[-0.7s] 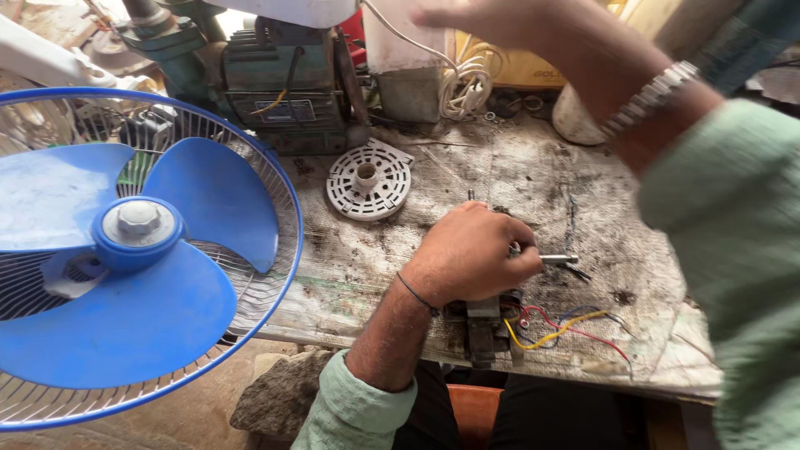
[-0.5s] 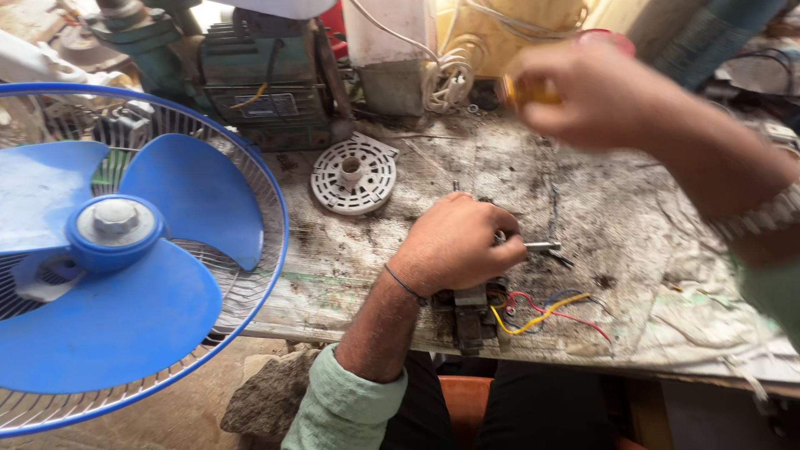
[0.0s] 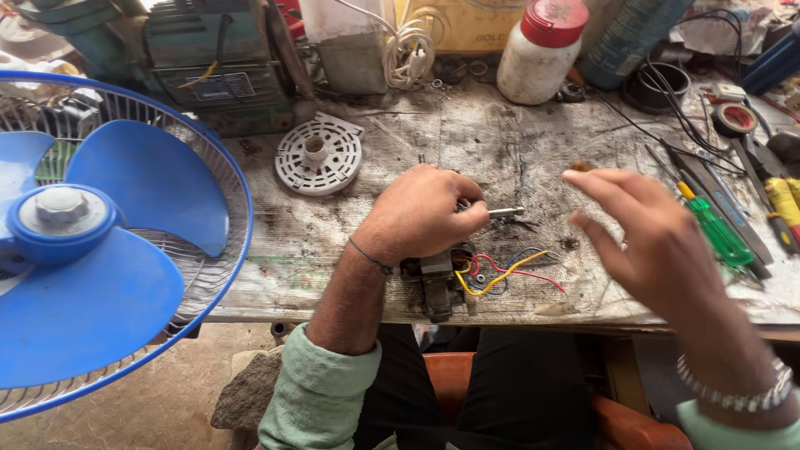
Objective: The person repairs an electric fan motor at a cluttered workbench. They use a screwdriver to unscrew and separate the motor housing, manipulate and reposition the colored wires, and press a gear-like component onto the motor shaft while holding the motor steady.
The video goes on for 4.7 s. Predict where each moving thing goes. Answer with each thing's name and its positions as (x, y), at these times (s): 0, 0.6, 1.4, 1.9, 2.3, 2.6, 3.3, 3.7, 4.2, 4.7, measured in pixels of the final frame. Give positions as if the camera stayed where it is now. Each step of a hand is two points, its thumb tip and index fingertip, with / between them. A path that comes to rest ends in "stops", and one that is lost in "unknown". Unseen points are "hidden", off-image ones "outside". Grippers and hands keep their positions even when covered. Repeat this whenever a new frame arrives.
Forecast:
orange-handled screwdriver: (580, 167) (605, 185) stops
fan motor with gear and colored wires: (434, 262) (420, 263) (412, 262) (413, 263) (412, 264) (411, 264) (409, 263) (407, 263) (405, 263) (412, 254)
left hand: (480, 213)/(474, 212) (468, 215)/(465, 208) (466, 210)/(462, 206) (466, 210)/(460, 207) (466, 210)/(461, 206) (466, 212)/(462, 206) (466, 209)/(445, 212) (464, 211)/(456, 205) (462, 214)/(454, 208) (463, 215)/(450, 198)
right hand: (565, 221)/(566, 175) (552, 394)/(516, 354) (484, 324)/(480, 305) (469, 303)/(467, 289) (472, 308)/(466, 291) (471, 308)/(463, 290) (473, 308)/(465, 292) (466, 313)/(458, 289) (457, 314)/(451, 293) (431, 312)/(445, 262)

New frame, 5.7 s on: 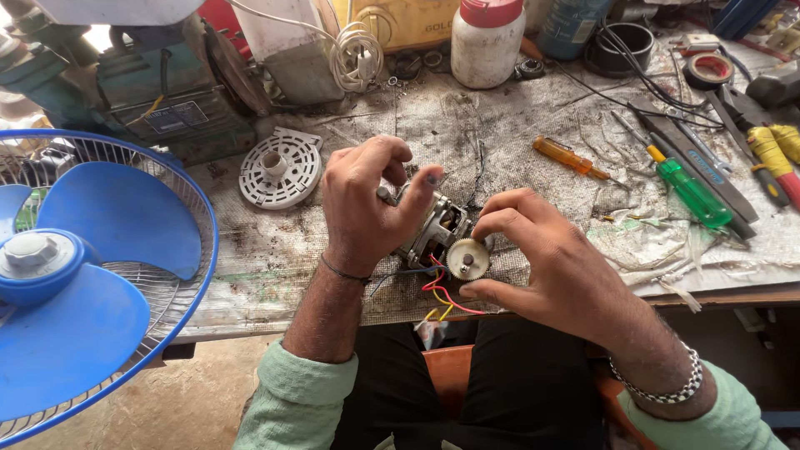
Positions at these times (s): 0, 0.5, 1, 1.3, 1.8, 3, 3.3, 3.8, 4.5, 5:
fan motor with gear and colored wires: (434, 230) (435, 232) (437, 232) (436, 232) (436, 229) (456, 231) stops
left hand: (440, 167)/(409, 164) (421, 154)/(413, 173) (422, 158)/(414, 175) (421, 159)/(411, 177) (433, 153)/(412, 178) (478, 265)/(440, 186) (478, 265)/(442, 190) (477, 269)/(446, 199) (477, 267)/(443, 197) (477, 266)/(441, 195)
right hand: (471, 294)/(480, 236) (471, 291)/(476, 240) (470, 291)/(493, 222) (472, 290)/(499, 241) (476, 280)/(501, 240) (515, 241)/(518, 196) (511, 240)/(520, 197) (510, 247)/(521, 205) (500, 248)/(517, 202) (490, 245)/(512, 197)

